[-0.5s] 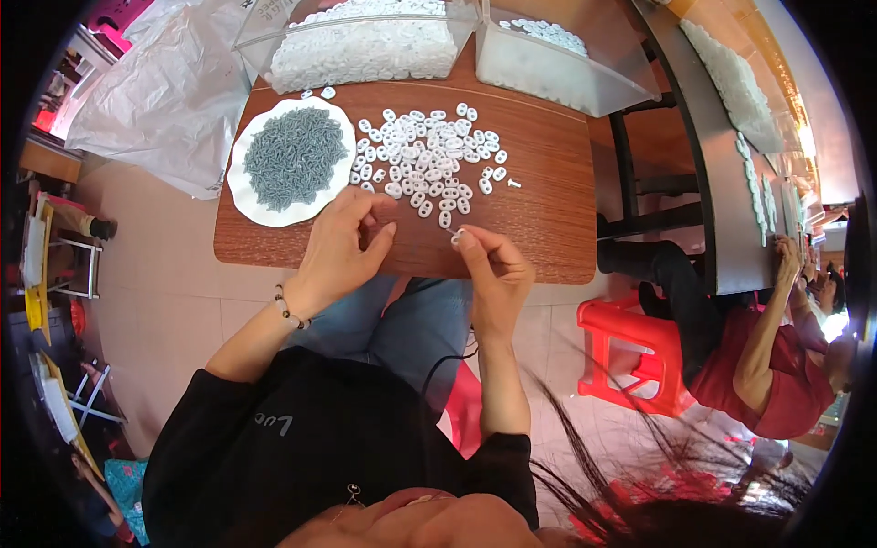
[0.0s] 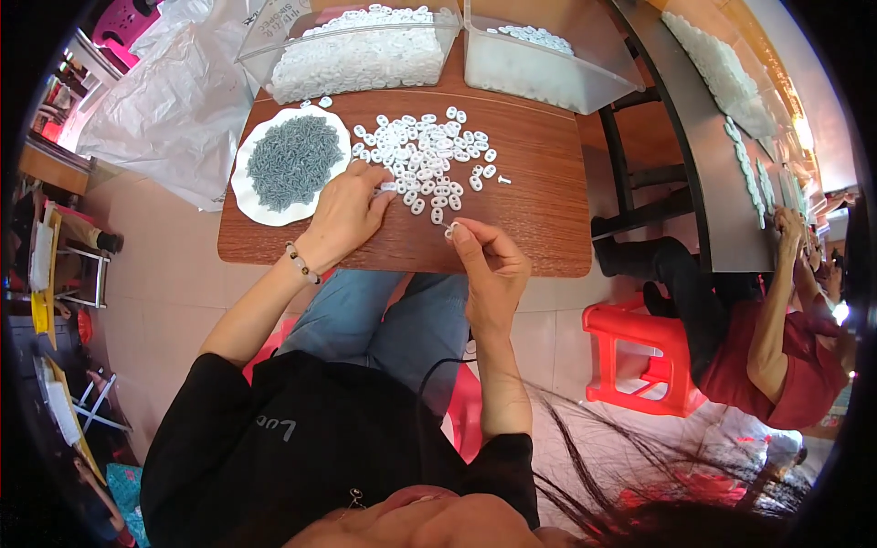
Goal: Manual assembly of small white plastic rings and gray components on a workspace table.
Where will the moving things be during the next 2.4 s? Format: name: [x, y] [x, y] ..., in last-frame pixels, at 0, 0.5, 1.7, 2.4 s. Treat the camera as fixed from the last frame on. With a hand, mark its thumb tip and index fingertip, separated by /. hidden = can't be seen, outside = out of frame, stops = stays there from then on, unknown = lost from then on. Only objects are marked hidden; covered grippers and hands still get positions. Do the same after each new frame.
small white plastic ring with gray pin: [451, 230] [436, 238] [390, 262] [388, 263]
white oval plastic piece: [389, 186] [386, 226] [373, 255] [375, 258]
left hand: [387, 195]/[387, 183] [378, 220]/[395, 218] [361, 255]/[375, 244] [364, 259]/[377, 246]
right hand: [459, 234]/[459, 222] [447, 240]/[446, 228] [398, 262]/[401, 255] [394, 264]/[397, 254]

